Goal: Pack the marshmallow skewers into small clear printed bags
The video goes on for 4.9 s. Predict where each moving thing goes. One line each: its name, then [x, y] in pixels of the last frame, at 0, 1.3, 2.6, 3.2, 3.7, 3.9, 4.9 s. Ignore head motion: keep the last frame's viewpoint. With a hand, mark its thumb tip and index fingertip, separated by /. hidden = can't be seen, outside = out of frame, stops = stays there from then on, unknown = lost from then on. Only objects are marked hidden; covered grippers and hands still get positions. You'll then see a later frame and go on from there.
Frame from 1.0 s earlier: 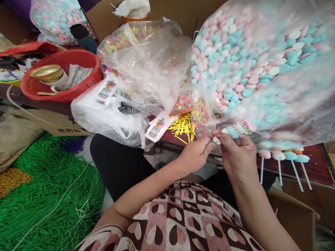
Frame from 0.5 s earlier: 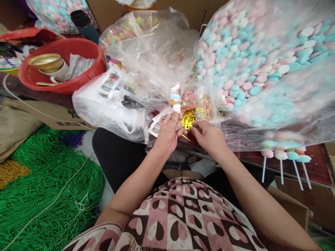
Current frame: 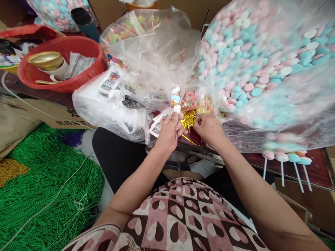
marshmallow skewer in printed bag: [176, 100] [182, 103] [176, 102] [190, 105] [182, 101] [185, 102] [195, 106]
gold twist tie: hidden [205, 121] [199, 113] [195, 119] [192, 120] stops
left hand: [179, 109]/[182, 118] [185, 111]/[187, 120] [180, 110]/[182, 118] [193, 116]/[191, 126] [187, 112]/[186, 122] [188, 113]/[187, 123] [193, 117]/[192, 128]
right hand: [197, 122]/[196, 122] [207, 116]/[207, 121] [198, 117]/[199, 119] [194, 118]/[195, 122] [197, 120]/[197, 122] [198, 124]/[195, 123] [196, 124]/[194, 127]

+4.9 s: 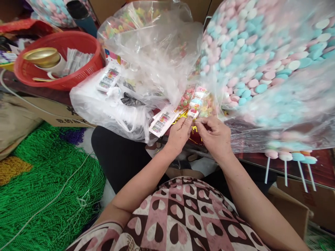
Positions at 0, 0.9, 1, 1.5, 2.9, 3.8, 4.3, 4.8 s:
marshmallow skewer in printed bag: [196, 104] [208, 109] [204, 108] [204, 107] [225, 167] [297, 248] hidden hidden
gold twist tie: [193, 120] [201, 126] [199, 124] [201, 124] [218, 145] hidden hidden hidden
small clear printed bag: hidden hidden hidden hidden hidden [162, 116] [159, 116] [167, 121]
left hand: [193, 115]/[192, 126] [202, 120]/[201, 134] [199, 115]/[198, 131] [203, 119]/[204, 126] [217, 162]/[229, 168] [166, 109]/[158, 107] [162, 105]/[157, 109] [167, 113]/[164, 118]
right hand: [197, 122]/[194, 125] [202, 124]/[202, 128] [201, 122]/[199, 127] [204, 127]/[203, 131] [224, 145]/[225, 151] [305, 230]/[300, 235] [299, 208]/[295, 209] [269, 179]/[264, 173]

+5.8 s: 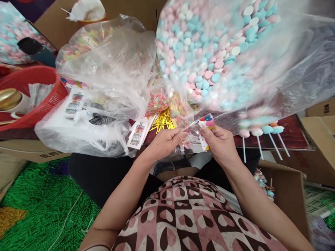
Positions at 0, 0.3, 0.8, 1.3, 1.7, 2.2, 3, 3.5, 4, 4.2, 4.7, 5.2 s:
pastel marshmallow skewer: [275, 125] [275, 125] [275, 125] [275, 125] [275, 125] [275, 125] [294, 120] [269, 142] [233, 139] [230, 142] [222, 143] [214, 141]
small clear printed bag: [195, 125] [192, 123] [191, 129] [191, 132] [192, 131] [202, 135] [193, 121] [194, 127] [196, 131] [197, 134] [199, 138] [197, 135]
small clear printed bag: [195, 142] [190, 138] [185, 152] [182, 155] [182, 154] [191, 155] [177, 148] [172, 155] [173, 157] [175, 156] [183, 156] [186, 159]
left hand: [188, 133]/[177, 143] [185, 127]/[185, 130] [186, 128]/[184, 136] [184, 126]/[177, 137] [182, 126]/[178, 136] [191, 127]/[185, 137] [185, 117]/[176, 127] [178, 119]/[174, 131] [177, 122]/[174, 134] [181, 123]/[175, 134] [187, 127]/[179, 137] [177, 118]/[186, 126]
right hand: [200, 128]/[197, 127] [197, 126]/[195, 132] [200, 123]/[199, 133] [204, 122]/[203, 134] [204, 121]/[204, 133] [218, 128]/[226, 150] [305, 140]/[295, 142] [278, 157]/[278, 156] [255, 152]/[252, 151] [252, 153]/[249, 151] [244, 152]/[242, 151] [233, 153]/[230, 153]

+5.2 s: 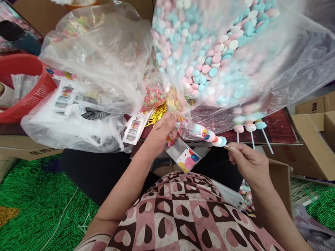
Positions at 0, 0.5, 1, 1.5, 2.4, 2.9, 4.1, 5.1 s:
pastel marshmallow skewer: [209, 136] [192, 131] [188, 130] [182, 133] [181, 127] [181, 133] [180, 128] [178, 127]
small clear printed bag: [193, 130] [179, 121] [178, 121] [174, 123] [172, 111] [174, 124] [168, 118] [173, 119]
small clear printed bag: [182, 153] [182, 164] [185, 160] [186, 162] [184, 157] [177, 156] [183, 157] [184, 158]
left hand: [174, 112]/[182, 120] [179, 117]/[189, 117] [188, 126]/[192, 125] [193, 129]/[194, 134] [188, 126]/[189, 126] [181, 122]/[183, 122] [184, 122]/[188, 126] [184, 121]/[190, 127]
right hand: [228, 147]/[224, 147] [210, 146]/[205, 148] [201, 146]/[197, 149] [197, 147]/[194, 152] [193, 147]/[191, 147] [197, 147]/[193, 152] [194, 144]/[190, 149] [189, 142]/[186, 147]

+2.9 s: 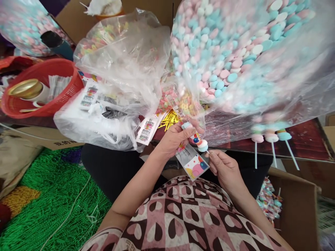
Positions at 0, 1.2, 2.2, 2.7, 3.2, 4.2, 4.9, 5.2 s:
pastel marshmallow skewer: [195, 137] [194, 132] [193, 131] [192, 132] [194, 121] [199, 120] [205, 122] [202, 118]
small clear printed bag: [189, 128] [183, 121] [188, 122] [188, 125] [190, 113] [198, 114] [207, 120] [203, 113]
small clear printed bag: [191, 160] [196, 162] [197, 163] [195, 162] [200, 166] [194, 172] [195, 166] [202, 166]
left hand: [197, 127]/[199, 126] [200, 127]/[203, 130] [199, 126]/[205, 132] [197, 123]/[201, 130] [208, 135]/[210, 129] [205, 137]/[203, 141] [203, 133]/[201, 139] [204, 131]/[200, 139]
right hand: [211, 153]/[206, 157] [208, 149]/[203, 154] [203, 147]/[199, 152] [201, 149]/[196, 152] [201, 140]/[199, 153] [206, 132]/[203, 131] [207, 136]/[204, 139] [204, 141]/[201, 145]

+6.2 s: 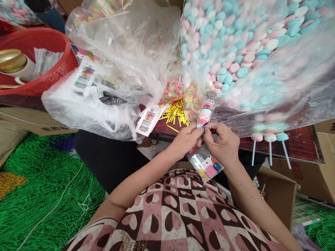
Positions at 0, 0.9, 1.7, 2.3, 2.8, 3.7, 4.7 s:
pastel marshmallow skewer: [206, 113] [206, 116] [212, 113] [200, 112] [194, 122] [185, 121] [179, 111]
small clear printed bag: [208, 109] [208, 111] [216, 108] [197, 106] [191, 121] [181, 121] [177, 108]
small clear printed bag: [204, 162] [205, 160] [201, 159] [198, 158] [194, 160] [199, 158] [199, 160]
left hand: [204, 128]/[201, 137] [205, 129]/[209, 121] [204, 124]/[209, 121] [203, 131]/[201, 137] [204, 134]/[197, 140] [203, 136]/[199, 143] [203, 122]/[202, 125]
right hand: [207, 129]/[204, 128] [206, 133]/[202, 134] [196, 137]/[196, 133] [206, 131]/[204, 132] [203, 137]/[199, 141] [206, 130]/[204, 142] [195, 138]/[196, 145]

